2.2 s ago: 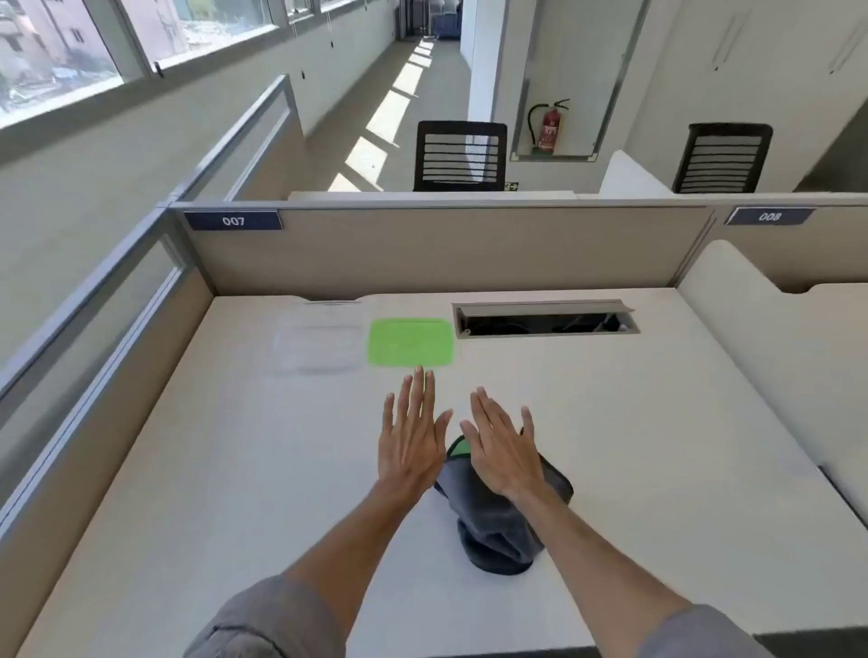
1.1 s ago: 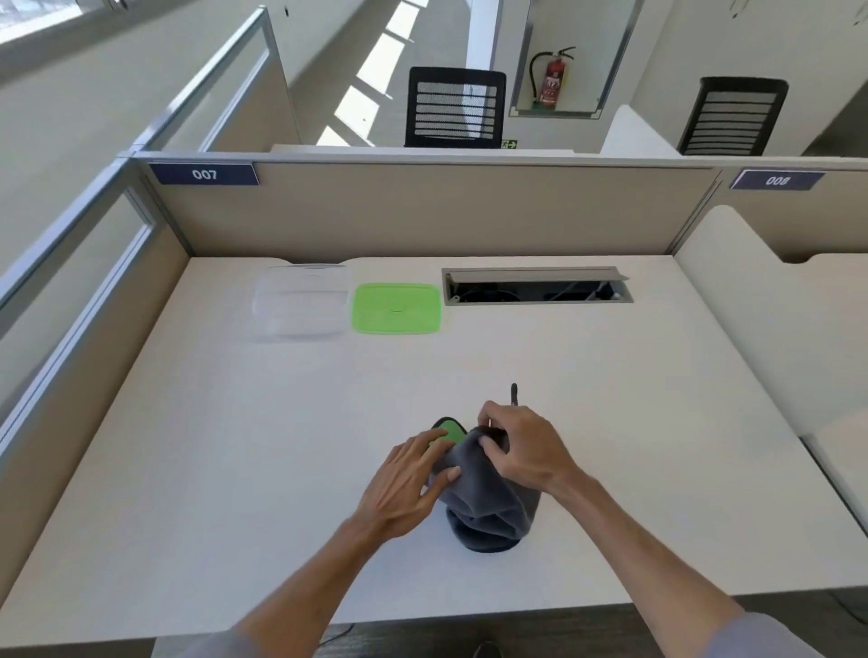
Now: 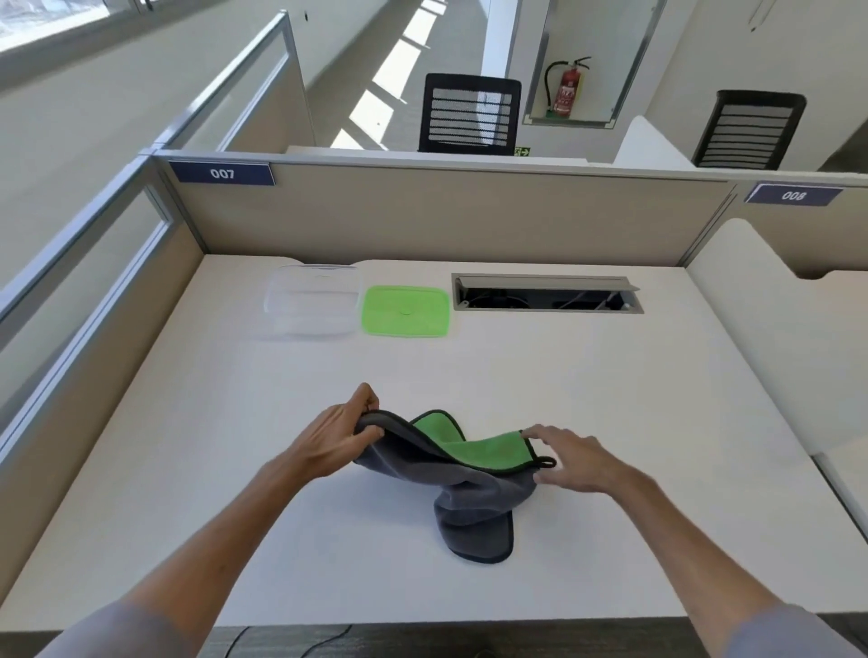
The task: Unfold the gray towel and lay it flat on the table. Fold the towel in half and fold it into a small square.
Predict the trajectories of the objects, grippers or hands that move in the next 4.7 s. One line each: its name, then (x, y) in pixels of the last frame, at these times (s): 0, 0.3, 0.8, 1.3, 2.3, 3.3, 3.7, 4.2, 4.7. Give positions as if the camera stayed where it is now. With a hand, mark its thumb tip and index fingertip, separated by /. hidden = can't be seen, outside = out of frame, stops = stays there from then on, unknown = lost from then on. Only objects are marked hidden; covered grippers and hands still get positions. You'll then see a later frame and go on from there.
gray and green towel: (461, 472) (451, 473) (460, 459) (467, 344) (449, 463) (449, 445) (451, 423) (452, 408) (450, 407)
left hand: (375, 431)/(369, 420) (374, 436)/(358, 435) (359, 403)/(354, 409) (360, 252)/(355, 257) (354, 557)/(357, 554) (354, 500)/(354, 490) (359, 402)/(358, 404) (361, 372)/(361, 377) (358, 380)/(356, 384)
right hand: (537, 474)/(524, 437) (526, 462)/(509, 434) (561, 406)/(556, 404) (603, 280)/(600, 275) (567, 548)/(557, 545) (563, 509)/(556, 500) (549, 415)/(544, 410) (532, 379)/(532, 374) (525, 372)/(529, 364)

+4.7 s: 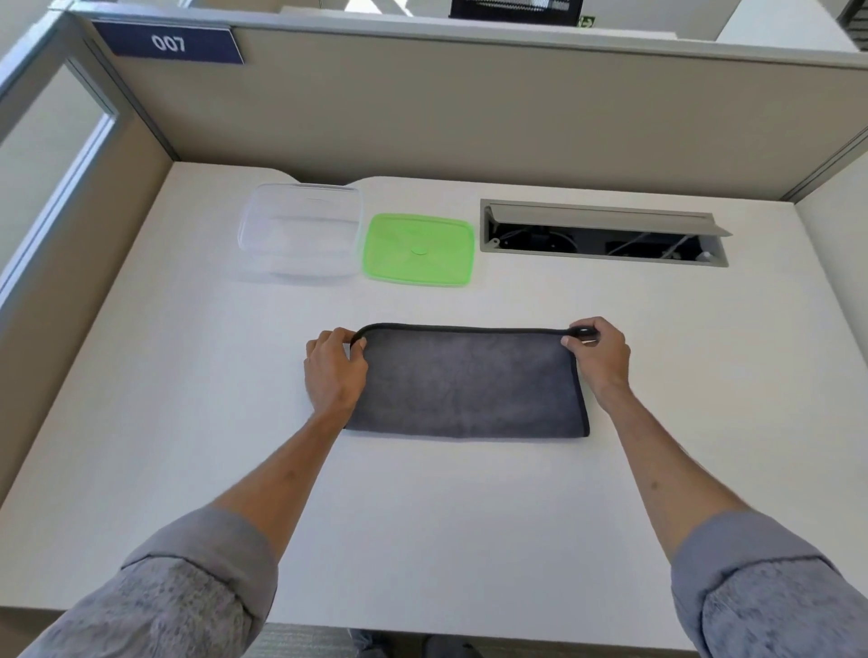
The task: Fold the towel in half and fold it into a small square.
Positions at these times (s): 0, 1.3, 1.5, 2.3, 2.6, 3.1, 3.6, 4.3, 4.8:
gray and green towel: (468, 383) (463, 385) (461, 382) (417, 376) (415, 375) (402, 377) (403, 379) (405, 379) (411, 390)
left hand: (357, 342)/(355, 344) (428, 408)/(424, 366) (454, 426)/(458, 384) (412, 325)/(423, 352) (374, 364)/(372, 341) (350, 375)/(361, 341) (379, 376)/(380, 339) (395, 357)/(396, 326) (385, 378)/(377, 345)
right hand: (566, 343)/(572, 333) (571, 422)/(602, 409) (562, 411)/(586, 421) (427, 404)/(432, 386) (394, 432)/(391, 406) (416, 410)/(426, 368) (427, 378)/(445, 338) (425, 385)/(444, 345) (489, 427)/(453, 407)

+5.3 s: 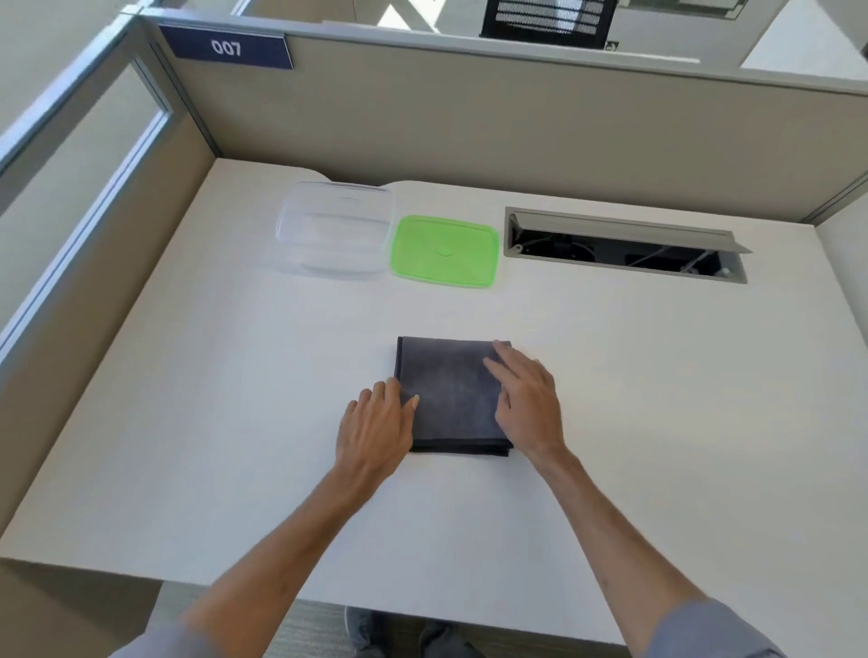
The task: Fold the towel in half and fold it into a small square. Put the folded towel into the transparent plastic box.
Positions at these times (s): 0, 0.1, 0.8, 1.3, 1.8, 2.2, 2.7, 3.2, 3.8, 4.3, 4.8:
gray and green towel: (453, 395) (455, 395) (455, 398) (384, 303) (335, 186) (343, 186) (340, 217) (330, 206) (345, 232) (343, 227) (340, 224)
left hand: (409, 397)/(394, 404) (408, 384)/(392, 377) (418, 370)/(399, 365) (335, 282)/(333, 274) (293, 187)/(288, 168) (302, 179)/(296, 177) (298, 222)/(290, 213) (277, 156)/(278, 160) (315, 220)/(326, 207) (331, 223)/(327, 201) (349, 234)/(362, 211)
right hand: (514, 389)/(493, 361) (516, 383)/(523, 357) (495, 380)/(503, 375) (431, 295)/(430, 282) (381, 189)/(381, 178) (391, 193)/(385, 179) (387, 225)/(393, 212) (390, 197)/(400, 166) (380, 233)/(376, 226) (384, 227)/(371, 193) (443, 284)/(436, 269)

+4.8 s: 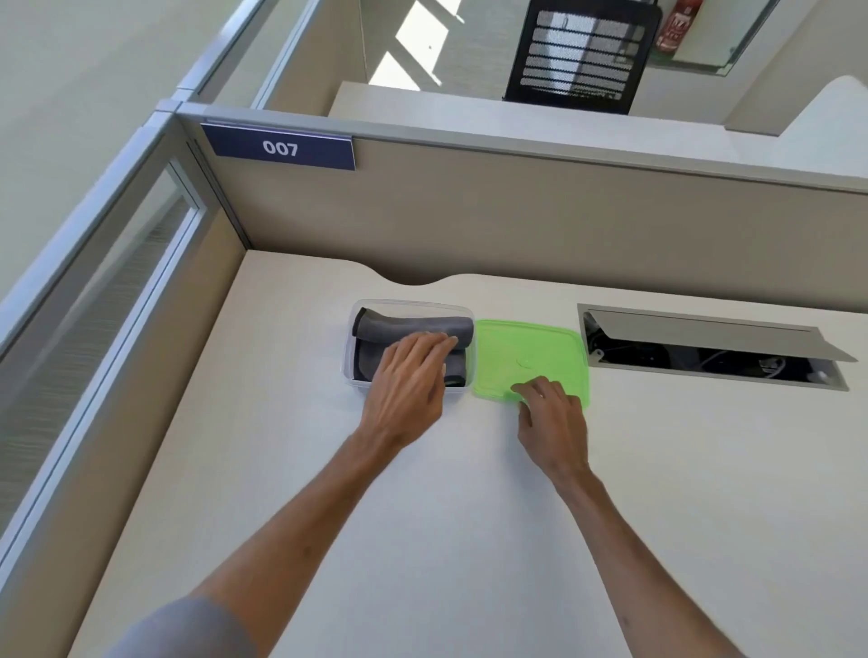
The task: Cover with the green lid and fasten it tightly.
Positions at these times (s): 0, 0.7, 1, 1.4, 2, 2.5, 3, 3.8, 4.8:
green plastic lid: (529, 364) (533, 374) (553, 401) (551, 408) (432, 349) (417, 346) (414, 343) (412, 345) (417, 351)
left hand: (433, 370)/(447, 341) (470, 419)/(494, 398) (499, 432)/(510, 397) (502, 395)/(495, 385) (373, 331)/(360, 320) (364, 333)/(347, 315) (351, 330)/(345, 331) (346, 364)/(342, 381) (358, 298)/(359, 315)
right hand: (533, 414)/(521, 394) (537, 418)/(527, 412) (562, 429)/(555, 425) (586, 382)/(575, 369) (509, 354)/(507, 342) (483, 350)/(485, 341) (479, 347)/(481, 349) (477, 379)/(479, 386) (479, 309)/(477, 326)

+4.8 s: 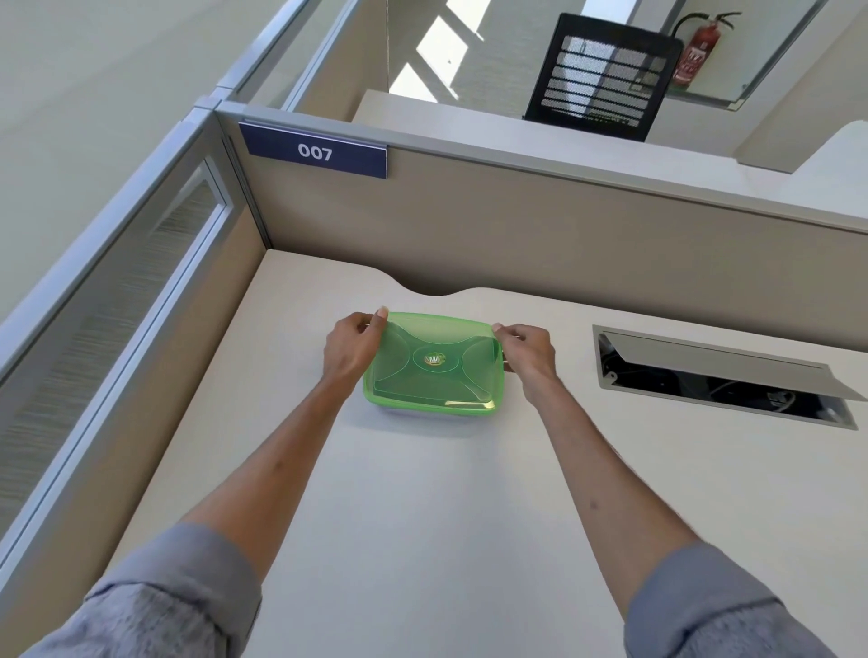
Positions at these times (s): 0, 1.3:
left hand: (380, 305)/(378, 321) (367, 321)/(365, 335)
right hand: (498, 323)/(495, 340) (511, 346)/(508, 357)

